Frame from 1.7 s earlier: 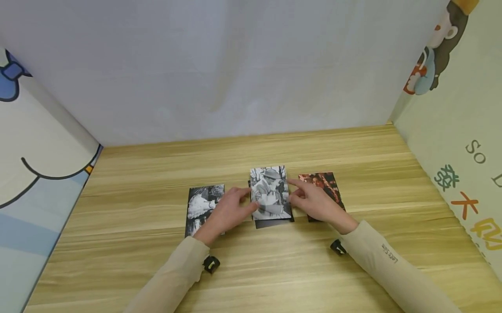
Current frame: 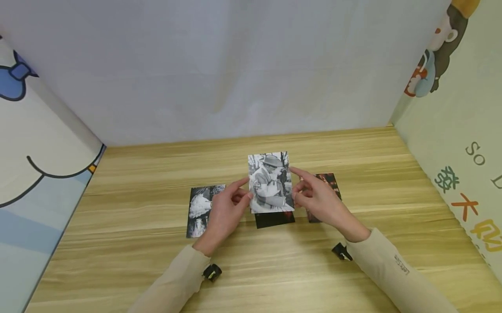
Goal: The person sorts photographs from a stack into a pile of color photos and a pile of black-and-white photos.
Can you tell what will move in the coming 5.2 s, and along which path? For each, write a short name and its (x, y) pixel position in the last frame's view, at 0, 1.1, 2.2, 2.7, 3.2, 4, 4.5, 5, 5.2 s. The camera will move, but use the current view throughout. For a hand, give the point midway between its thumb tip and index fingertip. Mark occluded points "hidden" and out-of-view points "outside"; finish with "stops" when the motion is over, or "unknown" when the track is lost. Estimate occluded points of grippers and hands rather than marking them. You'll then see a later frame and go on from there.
black-and-white photo of a man in a hat: (271, 182) (258, 182) (239, 186) (231, 188) (221, 191) (208, 196) (204, 199) stops
left hand: (248, 185) (235, 184) (216, 189) (210, 189) (199, 192) (187, 194) stops
right hand: (286, 179) (277, 180) (257, 182) (250, 183) (240, 185) (228, 189) (224, 189) stops

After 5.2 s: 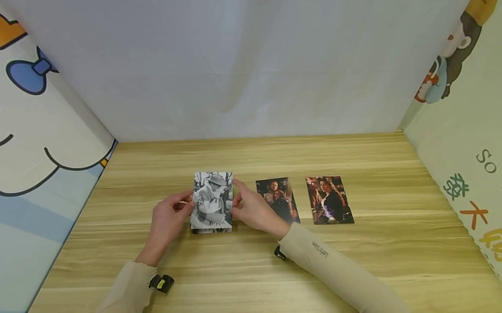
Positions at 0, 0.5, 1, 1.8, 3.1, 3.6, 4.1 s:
left hand: (194, 194) (194, 196) (196, 198) (198, 202) (197, 198) (199, 192) (212, 190)
right hand: (230, 191) (230, 193) (230, 193) (230, 195) (230, 194) (231, 191) (243, 188)

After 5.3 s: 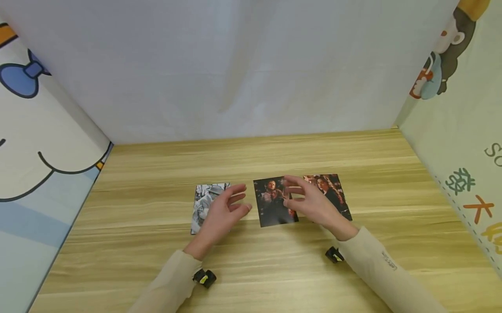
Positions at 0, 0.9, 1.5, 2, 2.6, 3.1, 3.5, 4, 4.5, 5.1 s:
dark color photo of a man in red: (275, 201) (275, 201) (275, 201) (274, 203) (272, 202) (275, 196) (281, 193) (288, 191) (302, 190) (313, 181)
left hand: (245, 193) (257, 197) (258, 197) (258, 197) (255, 196) (254, 194) (258, 194) (266, 195) (276, 194) (288, 182)
right hand: (279, 187) (286, 192) (285, 192) (286, 191) (284, 192) (288, 187) (294, 184) (305, 183) (317, 182) (328, 174)

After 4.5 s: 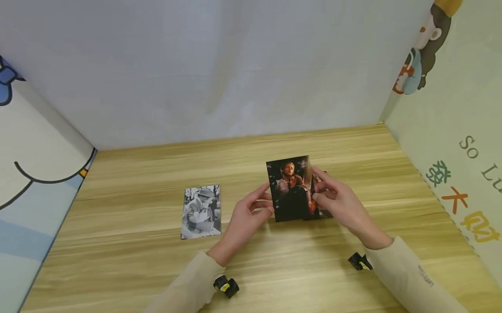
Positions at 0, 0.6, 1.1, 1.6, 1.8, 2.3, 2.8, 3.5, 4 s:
dark color photo of a man in red: (292, 189) (302, 179) (309, 178) (311, 180) (311, 180) (311, 182) (311, 187) stops
left hand: (267, 194) (278, 181) (284, 180) (288, 181) (289, 181) (289, 183) (289, 187) stops
right hand: (307, 180) (317, 171) (323, 168) (324, 171) (324, 172) (323, 176) (321, 180) stops

